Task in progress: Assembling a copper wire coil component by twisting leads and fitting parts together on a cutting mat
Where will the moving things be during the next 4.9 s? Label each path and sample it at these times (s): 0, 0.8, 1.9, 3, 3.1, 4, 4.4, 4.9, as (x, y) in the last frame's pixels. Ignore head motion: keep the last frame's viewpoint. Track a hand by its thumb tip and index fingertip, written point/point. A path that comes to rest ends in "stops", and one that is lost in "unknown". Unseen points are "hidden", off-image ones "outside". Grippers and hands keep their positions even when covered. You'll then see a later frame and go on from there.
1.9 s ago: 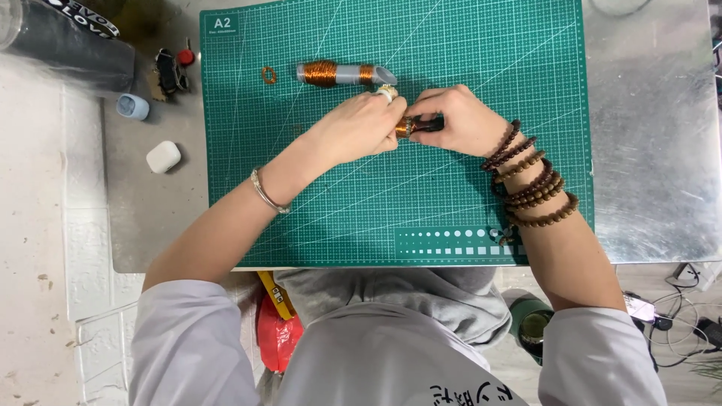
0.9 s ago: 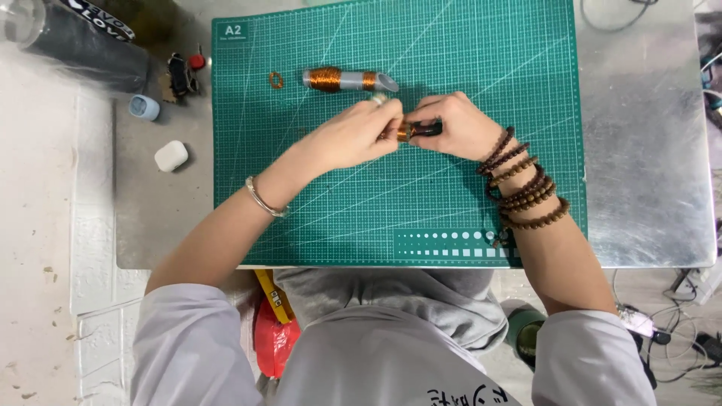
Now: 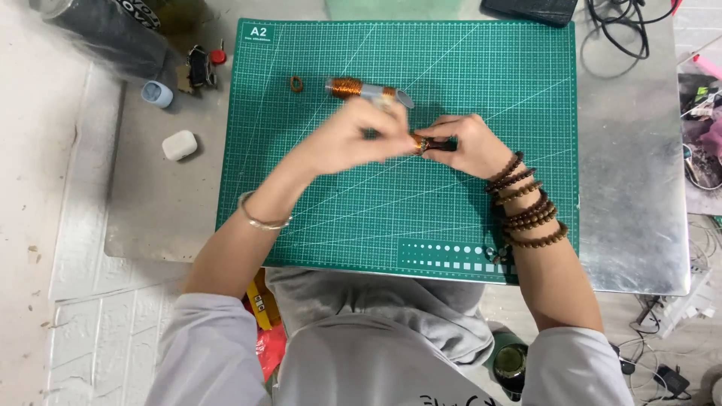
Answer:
copper-wound motor armature: (417, 142) (413, 142) (411, 141) (405, 148) (407, 146) (456, 97) stops
thin copper wire strand: hidden hidden hidden (332, 151) (323, 150) (320, 193) (337, 222) (357, 207)
left hand: (414, 145)/(392, 166) (413, 155)/(408, 160) (384, 154)/(381, 160) (298, 150)/(304, 163) (285, 149)/(293, 160) (311, 196)/(321, 192) (305, 226)/(318, 232) (299, 218)/(306, 227)
right hand: (423, 153)/(415, 137) (422, 153)/(414, 134) (422, 128)/(423, 129) (420, 146)/(423, 139) (419, 168)/(418, 140) (322, 205)/(311, 184) (364, 211)/(362, 208) (422, 177)/(426, 179)

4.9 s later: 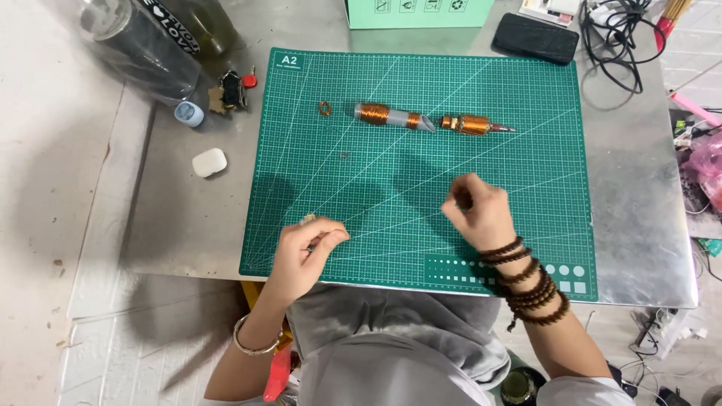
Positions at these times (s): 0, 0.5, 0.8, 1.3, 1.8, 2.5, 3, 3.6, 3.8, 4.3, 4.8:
thin copper wire strand: (393, 222) (360, 211) (371, 208) (398, 214) (389, 191) (443, 170) (434, 169) (431, 168) (450, 153) (433, 167) (438, 158)
left hand: (343, 231)/(350, 240) (298, 216)/(309, 226) (339, 214)/(345, 217) (393, 215)/(396, 218) (318, 191)/(324, 197) (424, 178)/(431, 183) (419, 184)/(421, 186) (385, 162)/(388, 167) (362, 142)/(365, 151) (416, 168)/(418, 165) (404, 160)/(412, 161)
right hand: (448, 195)/(452, 197) (524, 173)/(524, 173) (563, 154)/(557, 145) (404, 217)/(391, 213) (456, 188)/(450, 193) (461, 166)/(453, 168) (449, 165)/(442, 167) (459, 163)/(454, 165) (487, 147)/(484, 148) (448, 166)/(446, 169) (467, 158)/(464, 162)

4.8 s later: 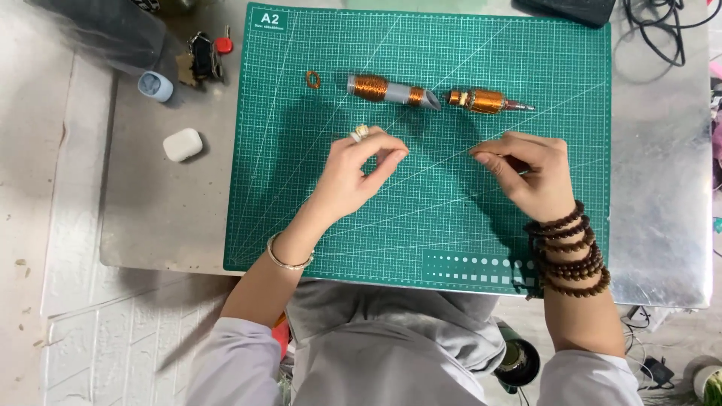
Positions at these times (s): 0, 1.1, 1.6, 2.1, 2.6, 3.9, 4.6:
thin copper wire strand: (442, 152) (421, 167) (425, 172) (429, 161) (427, 168) (431, 178) (428, 176)
left hand: (401, 154)/(411, 156) (407, 165)/(417, 165) (416, 170)/(426, 168) (251, 97)/(252, 92) (285, 100)/(291, 89) (423, 189)/(433, 192) (418, 176)/(430, 172)
right hand: (476, 152)/(472, 158) (431, 172)/(428, 169) (431, 172)/(426, 173) (442, 162)/(435, 161) (431, 175)/(432, 170) (438, 174)/(432, 177) (437, 178)/(430, 181)

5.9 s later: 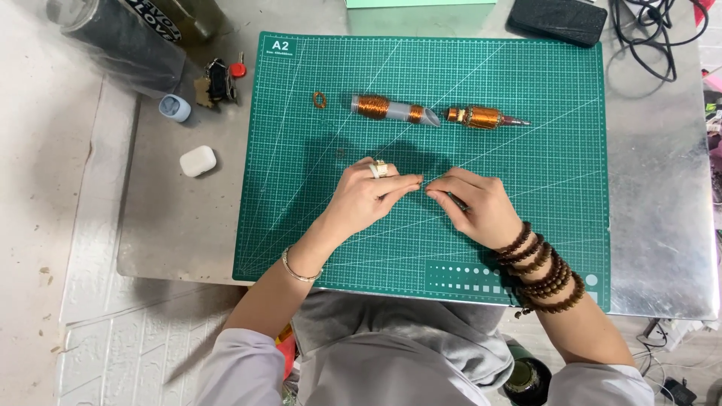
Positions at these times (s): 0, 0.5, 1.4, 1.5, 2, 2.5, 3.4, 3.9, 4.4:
left hand: (415, 182)/(422, 179) (426, 205)/(433, 205) (420, 193)/(425, 193) (425, 202)/(432, 201) (420, 185)/(426, 179) (417, 189)/(424, 186) (414, 183)/(424, 180) (427, 201)/(434, 200) (416, 184)/(424, 178)
right hand: (433, 188)/(426, 193) (435, 187)/(428, 191) (436, 187)/(428, 189) (438, 183)/(432, 186) (430, 186)/(422, 188) (431, 191)/(422, 193) (430, 191)/(424, 193) (443, 180)/(436, 183) (429, 192)/(424, 193)

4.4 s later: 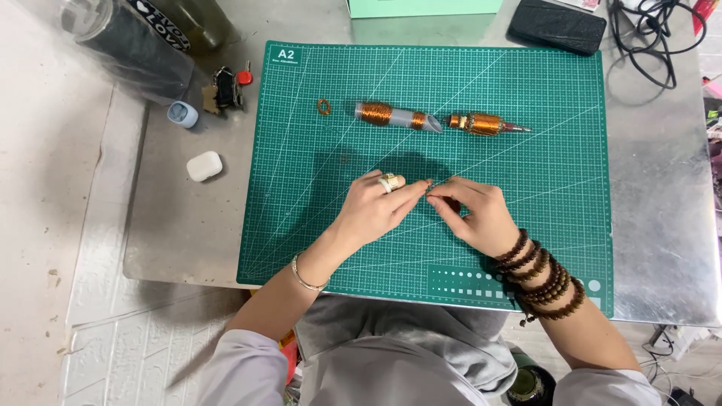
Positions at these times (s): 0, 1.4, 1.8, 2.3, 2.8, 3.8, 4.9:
left hand: (419, 189)/(427, 184) (426, 206)/(432, 212) (422, 195)/(432, 192) (419, 193)/(426, 191) (425, 207)/(430, 212) (424, 192)/(434, 184) (426, 197)/(427, 189)

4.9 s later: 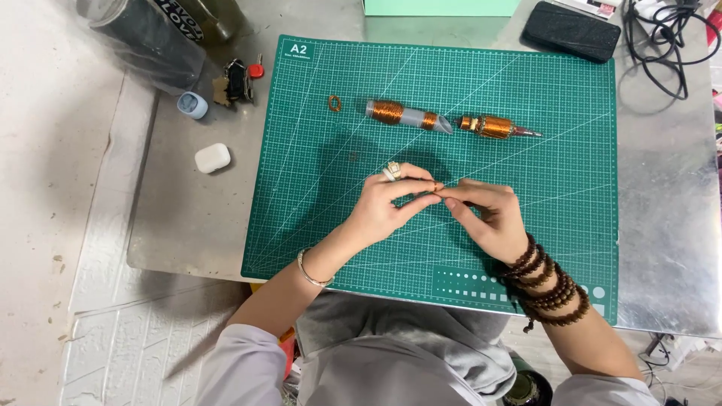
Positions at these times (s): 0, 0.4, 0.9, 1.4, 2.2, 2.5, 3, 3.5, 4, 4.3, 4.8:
left hand: (437, 196)/(438, 188) (430, 187)/(433, 183) (427, 182)/(430, 193) (427, 178)/(426, 196) (439, 195)/(445, 199) (440, 198)/(446, 198) (439, 196)/(441, 192) (438, 196)/(440, 194) (433, 189)/(442, 194) stops
right hand: (451, 198)/(435, 193) (458, 194)/(442, 192) (451, 196)/(436, 194) (446, 196)/(436, 183) (438, 200)/(436, 187) (439, 200)/(438, 189) (436, 197)/(437, 187) (438, 196)/(437, 185) (445, 195)/(442, 186) (450, 194)/(446, 186) (445, 190)/(440, 184)

